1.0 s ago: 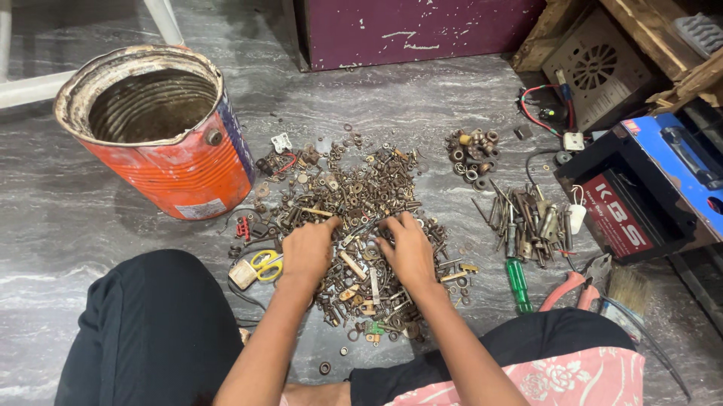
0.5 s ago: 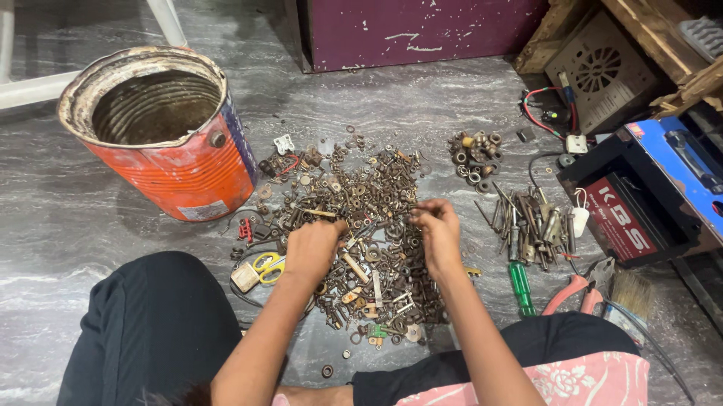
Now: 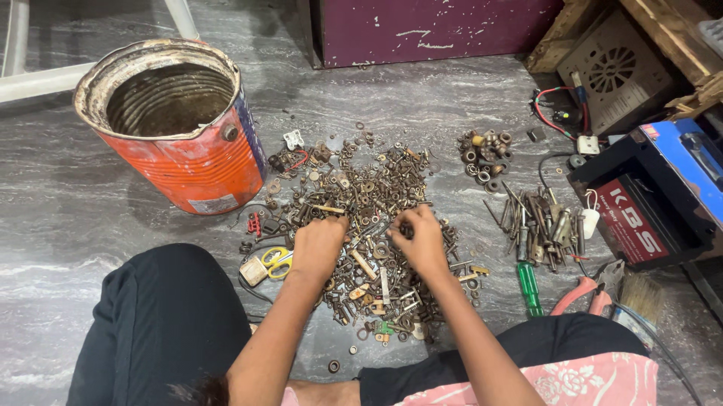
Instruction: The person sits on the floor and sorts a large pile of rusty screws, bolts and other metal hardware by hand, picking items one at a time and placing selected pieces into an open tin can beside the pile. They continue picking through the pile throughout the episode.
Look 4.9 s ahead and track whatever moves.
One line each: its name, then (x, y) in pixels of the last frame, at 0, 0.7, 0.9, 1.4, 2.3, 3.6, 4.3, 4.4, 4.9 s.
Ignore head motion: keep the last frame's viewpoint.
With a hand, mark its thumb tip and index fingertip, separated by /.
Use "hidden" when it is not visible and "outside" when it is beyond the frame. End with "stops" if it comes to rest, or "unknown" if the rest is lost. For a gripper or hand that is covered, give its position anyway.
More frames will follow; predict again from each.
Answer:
handful of rusty nuts: (406, 230) hidden hidden hidden (435, 240) hidden (453, 239) (461, 251) (442, 254)
left hand: (346, 237)/(338, 232) (337, 250)/(330, 240) (341, 246)/(330, 235) (338, 224)/(332, 221) (345, 243)/(338, 233) (243, 185)/(265, 181) (301, 222)/(283, 222) (300, 217)/(289, 223) (328, 229)/(319, 228)
right hand: (393, 231)/(400, 224) (395, 263)/(398, 256) (413, 239)/(409, 240) (413, 246)/(415, 244) (438, 225)/(431, 226) (328, 249)/(334, 238) (469, 207)/(446, 196) (479, 221)/(462, 205) (370, 288)/(374, 278)

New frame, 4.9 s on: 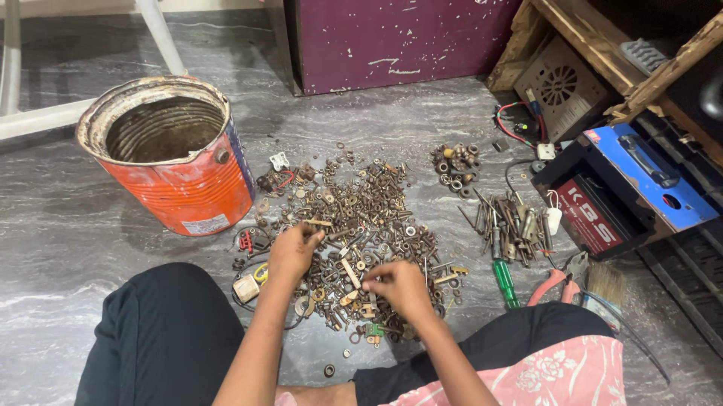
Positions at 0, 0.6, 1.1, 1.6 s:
handful of rusty nuts: (427, 245) (409, 250) hidden hidden
left hand: (323, 234)/(313, 234) (326, 236)/(320, 238) (334, 251)/(326, 249) (292, 213)/(311, 216)
right hand: (365, 284)/(368, 276) (418, 239)/(409, 244) (402, 264)/(405, 253) (389, 278)/(397, 278)

